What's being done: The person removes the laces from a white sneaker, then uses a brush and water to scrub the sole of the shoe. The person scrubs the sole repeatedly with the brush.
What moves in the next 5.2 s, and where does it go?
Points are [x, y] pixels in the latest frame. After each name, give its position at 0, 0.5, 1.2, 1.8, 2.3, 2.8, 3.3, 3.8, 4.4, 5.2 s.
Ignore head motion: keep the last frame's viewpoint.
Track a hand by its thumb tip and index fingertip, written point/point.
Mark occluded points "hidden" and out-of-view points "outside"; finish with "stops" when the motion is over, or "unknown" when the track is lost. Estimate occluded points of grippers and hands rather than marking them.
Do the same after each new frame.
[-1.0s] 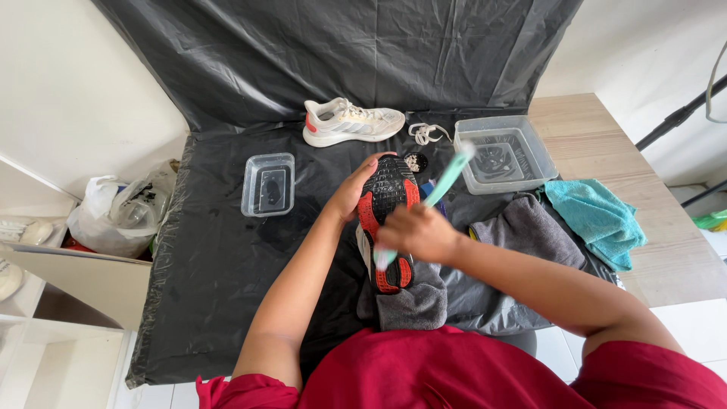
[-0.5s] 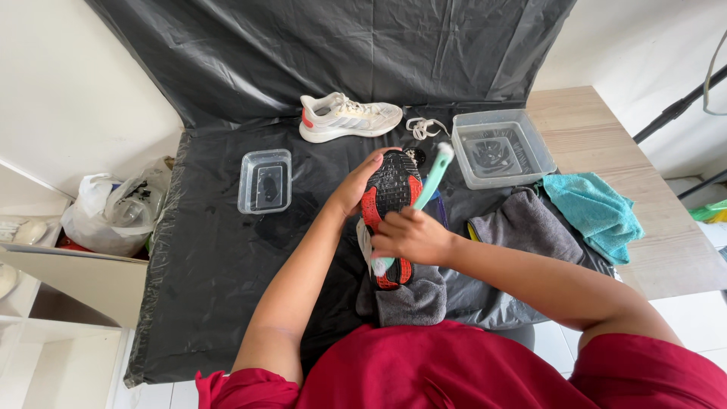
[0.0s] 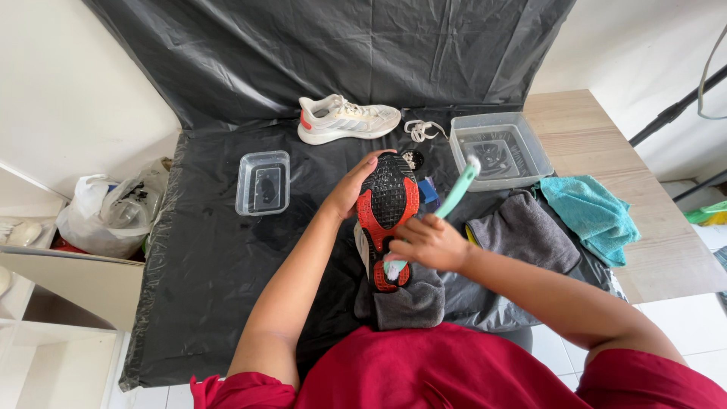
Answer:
mint green scrub brush: [436, 217] [434, 209] [460, 159] [406, 226] [436, 219] [434, 213] [431, 205] [433, 179] [460, 120] [459, 181]
left hand: [381, 163]/[398, 154] [392, 169]/[406, 157] [393, 163]/[408, 152] [391, 165]/[404, 154] [381, 160]/[399, 151] [379, 161]/[395, 153] [382, 165]/[395, 156] [383, 164]/[399, 162] [384, 168]/[396, 169] [387, 171]/[403, 161]
right hand: [386, 263]/[399, 253] [387, 252]/[401, 248] [395, 185]/[411, 188] [363, 276]/[376, 266] [383, 264]/[399, 255] [388, 257]/[399, 254] [384, 246]/[395, 242] [380, 220]/[392, 221] [388, 158]/[409, 155] [396, 220]/[415, 215]

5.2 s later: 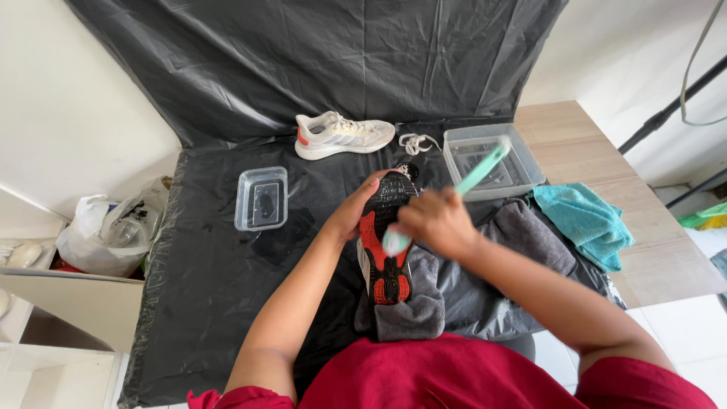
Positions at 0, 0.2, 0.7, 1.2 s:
sneaker with black and red sole: [386, 235] [389, 238] [390, 231] [366, 219]
mint green scrub brush: [452, 193] [472, 156] [467, 222] [460, 233]
left hand: [383, 185]/[398, 175] [381, 187]/[396, 176] [380, 201]/[383, 169] [347, 176]/[356, 152]
right hand: [393, 232]/[411, 227] [409, 177]/[429, 176] [440, 200]/[444, 211] [432, 220]/[435, 210]

